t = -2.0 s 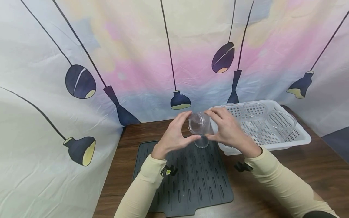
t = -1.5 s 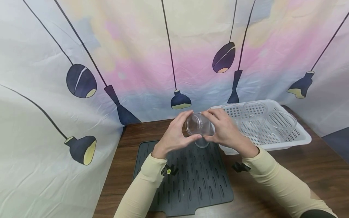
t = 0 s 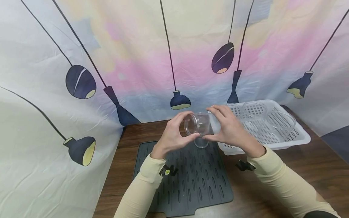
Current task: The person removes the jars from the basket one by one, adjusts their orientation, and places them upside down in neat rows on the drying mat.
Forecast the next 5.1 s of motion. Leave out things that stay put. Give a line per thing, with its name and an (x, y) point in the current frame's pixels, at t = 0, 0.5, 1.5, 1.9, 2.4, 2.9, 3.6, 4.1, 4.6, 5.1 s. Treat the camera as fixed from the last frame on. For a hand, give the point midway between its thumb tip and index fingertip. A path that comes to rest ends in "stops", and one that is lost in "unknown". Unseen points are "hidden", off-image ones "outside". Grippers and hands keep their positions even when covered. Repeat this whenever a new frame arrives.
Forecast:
tall narrow clear plastic jar: (202, 124) (206, 123) (209, 122) stops
left hand: (192, 124) (191, 124) (189, 123) (188, 123) (188, 123) (187, 124) (186, 124) (186, 123) (183, 126) (176, 129)
right hand: (201, 124) (208, 121) (227, 108) (229, 109) (227, 111) (226, 113) (223, 115) (224, 115) (225, 113) (226, 112)

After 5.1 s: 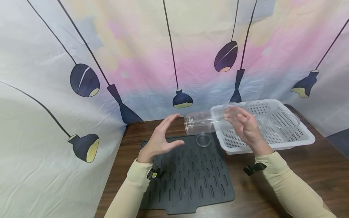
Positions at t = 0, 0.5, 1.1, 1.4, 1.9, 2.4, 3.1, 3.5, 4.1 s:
tall narrow clear plastic jar: (212, 121) (213, 121) (212, 123) (212, 124) (212, 127) (212, 130) (213, 133) (212, 133) (211, 138)
left hand: (177, 128) (168, 136) (161, 146) (160, 151) (160, 155) (161, 159) (162, 162) (162, 163) unknown
right hand: (228, 111) (230, 110) (228, 110) (228, 111) (226, 113) (223, 115) (218, 118) (213, 121) (207, 125)

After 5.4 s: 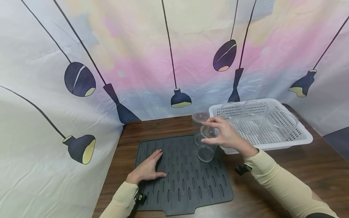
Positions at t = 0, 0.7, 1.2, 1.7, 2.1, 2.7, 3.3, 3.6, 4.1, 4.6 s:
right hand: (198, 133) (195, 134) (197, 133) (201, 128) (212, 119) (226, 111) (240, 108) (248, 106) (258, 105) (266, 105)

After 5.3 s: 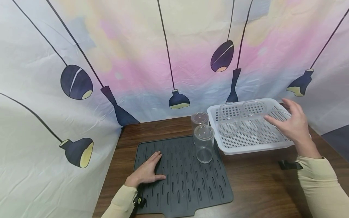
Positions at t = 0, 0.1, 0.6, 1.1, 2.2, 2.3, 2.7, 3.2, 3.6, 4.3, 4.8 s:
right hand: (272, 107) (273, 107) (274, 109) (277, 111) (283, 118) (283, 119) (283, 121) (284, 124) (278, 126) (281, 125) (282, 125)

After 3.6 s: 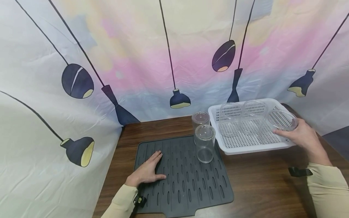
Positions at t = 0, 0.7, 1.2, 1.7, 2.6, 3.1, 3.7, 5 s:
wide clear plastic jar: (278, 125) (277, 125) (278, 125) (280, 124) (285, 120) (287, 118) (282, 114) (262, 112)
right hand: (279, 126) (282, 125) (283, 125) (283, 126) (286, 119) (288, 115) (282, 111) (261, 109)

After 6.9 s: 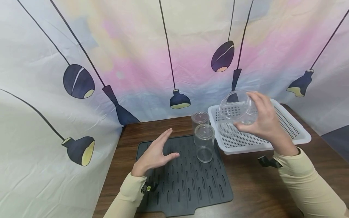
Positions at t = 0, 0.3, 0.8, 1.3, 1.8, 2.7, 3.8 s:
wide clear plastic jar: (239, 110) (233, 112) (225, 116) (219, 119) (212, 123) (205, 125) (205, 125)
left hand: (171, 141) (173, 139) (177, 133) (181, 128) (185, 125) (193, 123) (197, 122)
right hand: (237, 110) (231, 112) (222, 117) (217, 119) (210, 123) (204, 125) (203, 126)

